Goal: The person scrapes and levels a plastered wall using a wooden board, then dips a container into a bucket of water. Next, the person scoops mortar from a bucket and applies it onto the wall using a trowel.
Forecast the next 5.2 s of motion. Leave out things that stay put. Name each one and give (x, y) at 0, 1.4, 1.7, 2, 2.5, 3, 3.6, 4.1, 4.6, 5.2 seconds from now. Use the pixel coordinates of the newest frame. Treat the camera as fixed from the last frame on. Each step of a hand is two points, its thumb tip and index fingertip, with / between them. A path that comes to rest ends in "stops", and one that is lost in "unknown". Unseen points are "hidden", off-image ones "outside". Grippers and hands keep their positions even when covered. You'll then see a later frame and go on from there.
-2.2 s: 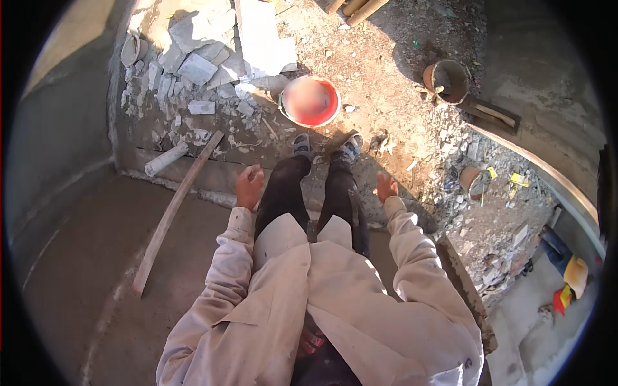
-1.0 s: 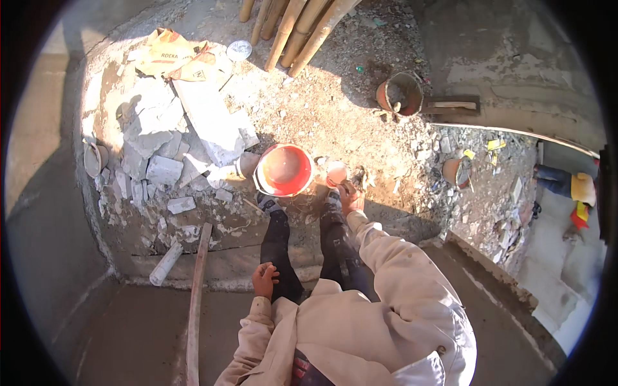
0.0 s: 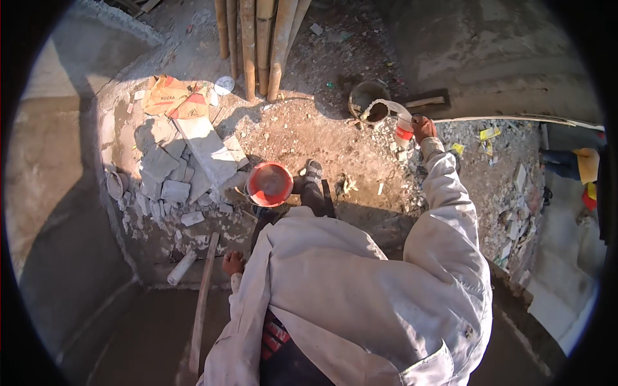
small red plastic water dipper: (405, 129) (272, 184) (272, 184) (272, 184) (272, 184) (272, 184) (272, 184) (272, 184) hidden hidden
left hand: (234, 250)/(234, 249) (215, 219)/(213, 218) (254, 187)/(256, 185) (296, 184)/(300, 181) (307, 190)/(310, 187) (311, 191)/(312, 181) (293, 199)/(295, 196) (253, 194)/(251, 194) (282, 194)/(282, 190) (281, 144)/(278, 140)
right hand: (409, 121)/(412, 118) (315, 206)/(317, 201) (360, 253)/(360, 252) (343, 276)/(345, 275) (319, 274)/(321, 274) (325, 271)/(327, 270) (312, 276)/(314, 276) (317, 279)/(320, 279) (334, 272)/(337, 271) (379, 161)/(377, 161)

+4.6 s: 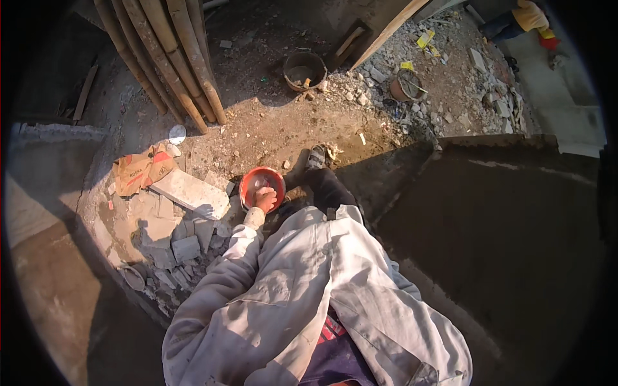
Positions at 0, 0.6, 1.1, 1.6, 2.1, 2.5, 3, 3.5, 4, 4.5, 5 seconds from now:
mortar-crusted red bucket with wire handle: (304, 72) (304, 72) (304, 72) (302, 73) outside outside (406, 119) (414, 150) (403, 128) (404, 118) (404, 109)
steel trowel with wooden handle: (306, 82) (306, 82) (305, 92) (325, 80) (332, 34) (365, 34) (387, 99) (401, 166) (389, 133) (410, 110) (386, 124)
left hand: (273, 190)/(272, 187) (247, 148)/(243, 147) (278, 85)/(269, 81) (290, 79)/(291, 75) (303, 12)/(307, 5) outside (394, 98)/(411, 84) (408, 129)/(421, 114) (394, 108)/(411, 95) (392, 95)/(411, 82) (393, 92)/(414, 77)
right hand: (365, 235)/(368, 232) (341, 112)/(339, 114) (299, 103)/(305, 105) (326, 100)/(330, 95) (329, 48)/(336, 37) (363, 38)/(368, 37) (390, 130)/(390, 129) (401, 173)/(398, 176) (388, 142)/(391, 139) (401, 125)/(407, 119) (386, 127)/(381, 137)

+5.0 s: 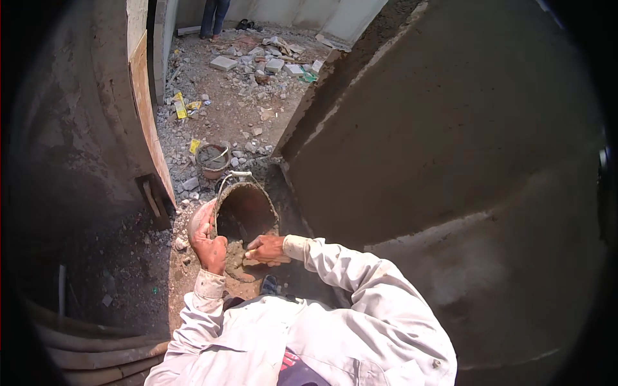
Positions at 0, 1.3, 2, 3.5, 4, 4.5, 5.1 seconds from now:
mortar-crusted red bucket with wire handle: (238, 228) (260, 237) (231, 227) (220, 243) (245, 229) (244, 217) (223, 241)
steel trowel with wooden handle: (246, 256) (265, 216) (259, 208) (345, 168) (257, 242) (261, 224) (348, 156)
left hand: (219, 236)/(213, 204) (229, 238)/(220, 210) (219, 234)/(220, 215) (208, 256)/(192, 237) (226, 240)/(223, 219) (222, 231)/(207, 202) (211, 258)/(191, 234)
right hand: (249, 253)/(255, 258) (272, 236)/(272, 225) (261, 218)/(263, 214) (345, 175)/(346, 186) (263, 244)/(264, 236) (276, 237)/(280, 225) (351, 162)/(354, 172)

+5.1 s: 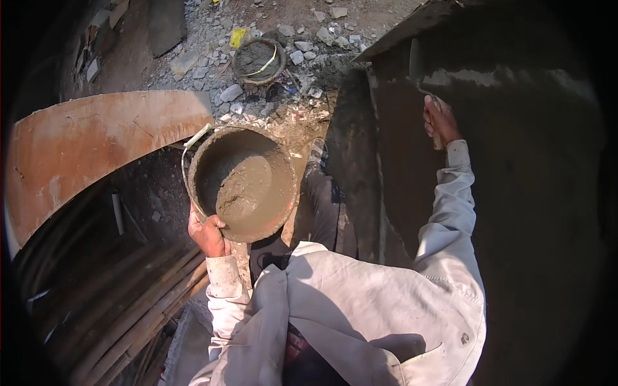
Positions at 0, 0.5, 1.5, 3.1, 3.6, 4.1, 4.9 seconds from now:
mortar-crusted red bucket with wire handle: (242, 183) (240, 200) (239, 168) (229, 171) (235, 175) (202, 193) (230, 166)
steel trowel with wooden handle: (419, 82) (274, 181) (366, 92) (288, 151) (346, 130) (230, 204) (369, 65)
left hand: (219, 217)/(199, 189) (220, 215)/(212, 196) (214, 206)/(197, 178) (202, 204)/(180, 176) (206, 199)/(187, 167) (195, 214)/(189, 208) (202, 202)/(181, 172)
right hand: (422, 93)/(424, 107) (283, 189)/(286, 182) (373, 95)/(380, 109) (308, 162)/(326, 166) (375, 165)/(386, 154) (229, 214)/(242, 195) (393, 69)/(402, 88)

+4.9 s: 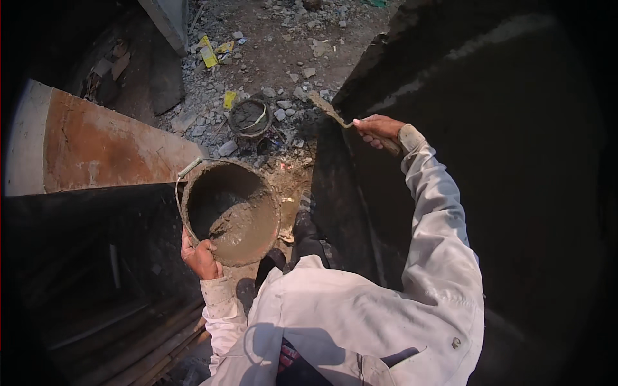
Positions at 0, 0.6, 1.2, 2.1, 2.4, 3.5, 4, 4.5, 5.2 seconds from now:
mortar-crusted red bucket with wire handle: (231, 212) (225, 223) (225, 222) (237, 204) (233, 221) (236, 206) (241, 205) (246, 216) (255, 199)
steel trowel with wooden handle: (339, 118) (264, 194) (246, 222) (339, 116) (266, 203) (270, 172) (435, 76) (258, 234) (296, 159)
left hand: (208, 243)/(188, 217) (207, 236)/(196, 212) (204, 243)/(185, 216) (212, 230)/(195, 204) (219, 231)/(212, 208) (210, 233)/(193, 207) (217, 230)/(201, 203) (236, 232)/(232, 211) (241, 223)/(227, 205)
right hand: (358, 118)/(368, 132) (266, 204)/(266, 198) (257, 235)/(266, 221) (369, 144)/(377, 136) (266, 206)/(268, 201) (298, 172)/(321, 170) (446, 109)/(448, 120) (262, 236)/(265, 225) (309, 162)/(314, 160)

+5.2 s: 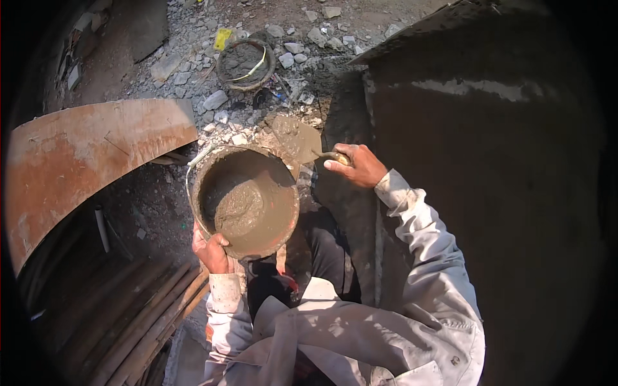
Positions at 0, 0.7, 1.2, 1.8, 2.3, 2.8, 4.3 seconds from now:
mortar-crusted red bucket with wire handle: (244, 201) (247, 216) (218, 283) (254, 197) (254, 199) (263, 206) (215, 279)
steel trowel with wooden handle: (311, 150) (291, 204) (250, 266) (300, 163) (390, 96) (378, 84) (237, 237)
left hand: (223, 238)/(205, 208) (222, 252)/(201, 221) (221, 305)/(217, 298) (228, 226)/(213, 196) (229, 230)/(215, 207) (235, 242)/(221, 216) (190, 291)/(169, 269)
right hand: (331, 160)/(338, 154) (317, 223)/(317, 206) (253, 269)/(259, 257) (317, 180)/(324, 170) (389, 106)/(391, 109) (375, 90)/(386, 88) (251, 255)/(248, 245)

